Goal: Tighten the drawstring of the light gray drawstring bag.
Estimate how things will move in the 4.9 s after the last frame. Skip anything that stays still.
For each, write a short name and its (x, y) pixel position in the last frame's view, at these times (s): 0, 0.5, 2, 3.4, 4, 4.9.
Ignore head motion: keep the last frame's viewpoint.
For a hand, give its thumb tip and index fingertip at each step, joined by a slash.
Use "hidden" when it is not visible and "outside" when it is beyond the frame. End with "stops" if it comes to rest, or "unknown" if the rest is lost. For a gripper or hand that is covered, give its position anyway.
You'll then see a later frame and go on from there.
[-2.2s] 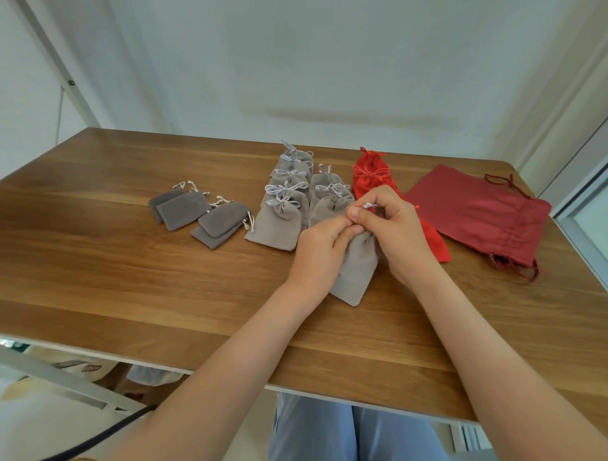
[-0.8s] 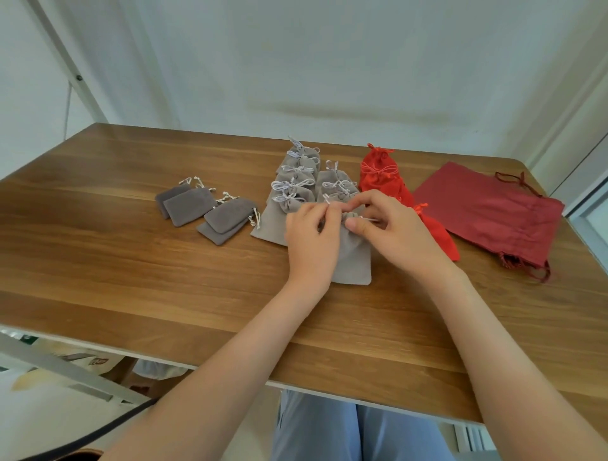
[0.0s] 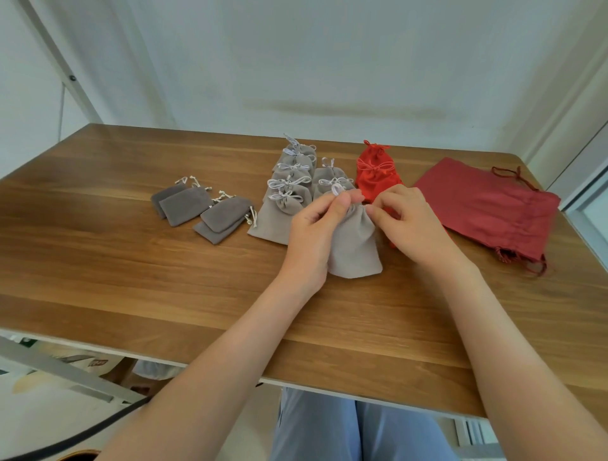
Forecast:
light gray drawstring bag: (353, 244) (353, 252) (354, 266) (354, 249) (371, 263) (360, 267)
left hand: (350, 195)/(364, 196) (338, 204)/(348, 195) (343, 212)/(349, 228) (343, 199)/(353, 200) (356, 230)/(355, 229) (348, 220)/(347, 209)
right hand: (364, 206)/(371, 220) (364, 197)/(354, 208) (359, 217)/(351, 216) (349, 210)/(339, 214) (363, 217)/(354, 231) (362, 204)/(357, 226)

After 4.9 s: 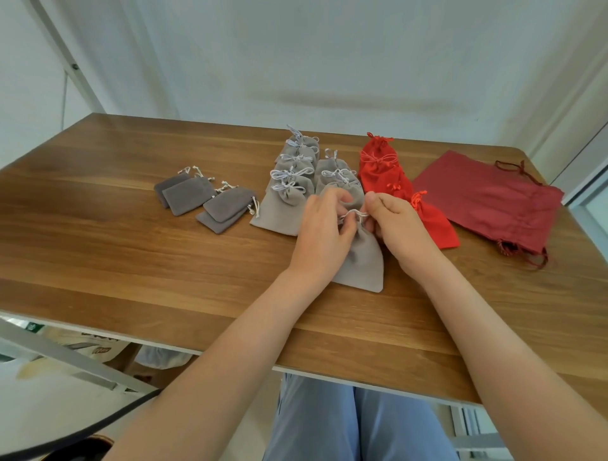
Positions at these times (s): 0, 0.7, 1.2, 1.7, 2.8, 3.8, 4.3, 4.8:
light gray drawstring bag: (362, 258) (365, 260) (353, 251) (352, 252) (355, 228) (341, 221) (337, 222) (355, 239)
small dark gray pouch: (229, 203) (229, 203) (229, 203) (229, 203) (229, 203) (247, 193) (245, 185) (266, 162)
left hand: (350, 211)/(349, 199) (345, 212)/(344, 196) (347, 199)/(326, 189) (344, 200)/(339, 204) (332, 198)/(332, 202) (233, 204)/(227, 191) (246, 192)/(242, 190) (248, 167)/(246, 163)
right hand: (364, 195)/(359, 217) (355, 213)/(348, 224) (354, 204)/(354, 210) (355, 202)/(351, 209) (374, 188)/(369, 193) (362, 210)/(361, 198) (349, 214)/(342, 189) (349, 196)/(353, 160)

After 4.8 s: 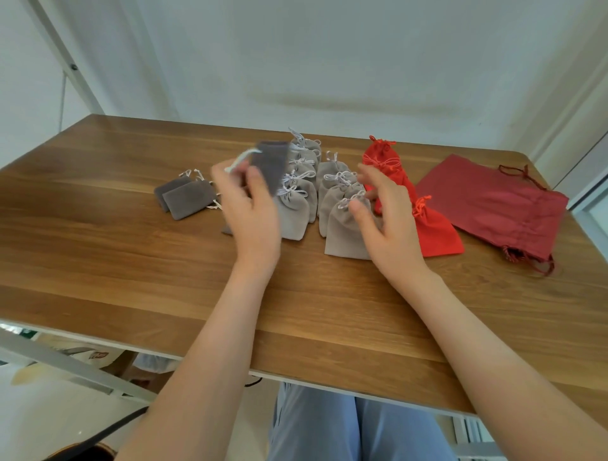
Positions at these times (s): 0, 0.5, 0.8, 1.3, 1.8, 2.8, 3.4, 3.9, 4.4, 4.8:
small dark gray pouch: (269, 166) (356, 216) (367, 221) (361, 230) (348, 246) (345, 246) (340, 238) (355, 232) (358, 231) (348, 243)
left hand: (251, 172)/(248, 168) (337, 196)/(340, 177) (348, 201)/(334, 216) (342, 202)/(341, 213) (343, 197)/(341, 213) (349, 202)/(365, 216) (342, 199)/(353, 207) (343, 195)/(357, 198) (346, 197)/(360, 199) (341, 198)/(355, 206)
right hand: (353, 201)/(357, 165) (362, 194)/(358, 195) (390, 181)/(382, 190) (389, 197)/(372, 183) (344, 214)/(340, 218) (357, 202)/(355, 201) (342, 215)/(352, 197) (367, 210)/(354, 210) (365, 203)/(366, 205) (350, 222)/(352, 224)

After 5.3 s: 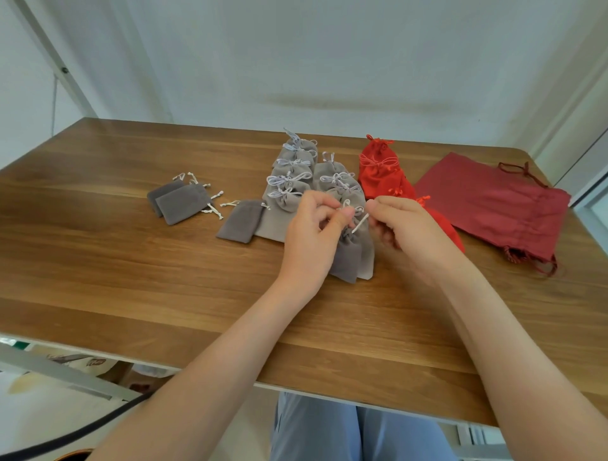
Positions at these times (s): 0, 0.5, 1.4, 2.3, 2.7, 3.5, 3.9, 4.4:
small dark gray pouch: (346, 258) (347, 249) (348, 241) (348, 236) (350, 236) (350, 250) (353, 243) (357, 247)
left hand: (350, 206)/(343, 204) (337, 201)/(350, 204) (335, 203)/(345, 212) (337, 200)/(343, 191) (338, 202)/(347, 195) (344, 209)/(352, 198) (342, 202)/(350, 191) (348, 207)/(353, 202)
right hand: (367, 203)/(373, 224) (349, 216)/(342, 212) (347, 216)/(346, 216) (349, 206)/(342, 208) (345, 211)/(341, 214) (352, 213)/(349, 214) (353, 204)/(348, 209) (353, 205)/(349, 213)

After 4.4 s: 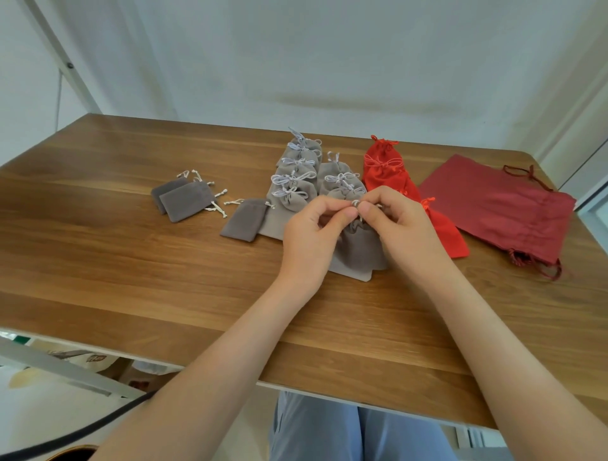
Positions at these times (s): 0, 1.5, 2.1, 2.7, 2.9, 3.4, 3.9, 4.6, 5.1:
small dark gray pouch: (362, 247) (345, 236) (353, 248) (351, 252) (352, 257) (350, 251) (351, 249) (355, 248) (351, 251)
left hand: (354, 207)/(358, 202) (328, 193)/(340, 205) (339, 205)/(349, 197) (343, 208)/(357, 214) (354, 215)/(365, 217) (350, 204)/(353, 219) (345, 202)/(358, 202) (348, 204)/(361, 195) (346, 205)/(358, 216)
right hand: (358, 205)/(355, 213) (379, 208)/(378, 215) (356, 216)/(346, 209) (357, 217)/(343, 201) (361, 218)/(352, 203) (356, 212)/(344, 207) (353, 211)/(353, 208) (357, 204)/(361, 202) (362, 208)/(360, 211)

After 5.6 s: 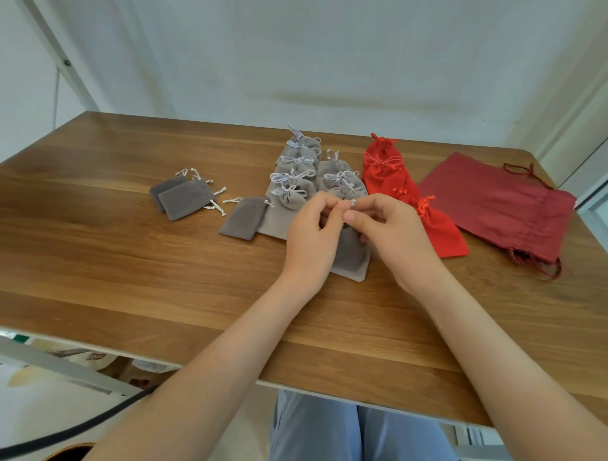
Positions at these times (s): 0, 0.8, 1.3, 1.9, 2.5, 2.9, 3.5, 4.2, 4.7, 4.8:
small dark gray pouch: (351, 248) (349, 244) (345, 245) (350, 241) (375, 245) (364, 269) (360, 261) (357, 250) stops
left hand: (345, 203)/(350, 213) (342, 197)/(350, 198) (343, 196)/(352, 190) (351, 197)/(363, 196) (360, 217)/(363, 218) (351, 241)/(350, 238) (346, 226)/(346, 225) (353, 210)/(351, 204) (349, 210)/(344, 214) (343, 210)/(341, 215)
right hand: (343, 213)/(344, 208) (347, 206)/(343, 212) (348, 210)/(345, 213) (351, 210)/(341, 214) (356, 215)/(346, 228) (354, 233)/(353, 244) (358, 211)/(357, 229) (361, 210)/(353, 214) stops

